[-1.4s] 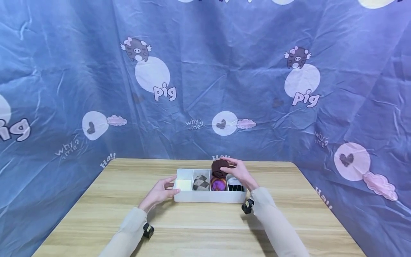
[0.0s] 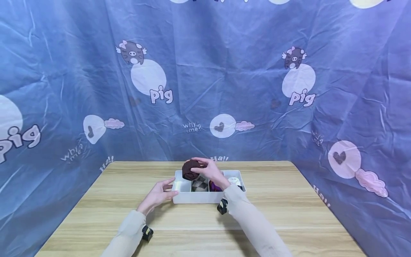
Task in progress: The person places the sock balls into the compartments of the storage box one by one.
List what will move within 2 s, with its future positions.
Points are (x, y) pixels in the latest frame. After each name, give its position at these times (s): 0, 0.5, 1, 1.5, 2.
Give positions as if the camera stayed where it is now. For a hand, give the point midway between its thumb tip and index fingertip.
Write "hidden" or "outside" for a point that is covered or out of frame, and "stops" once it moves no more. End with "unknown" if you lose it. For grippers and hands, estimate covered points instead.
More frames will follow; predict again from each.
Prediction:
dark brown sock ball: (190, 170) (185, 173) (184, 178) (184, 180) (183, 184)
right hand: (194, 166) (189, 169) (187, 175) stops

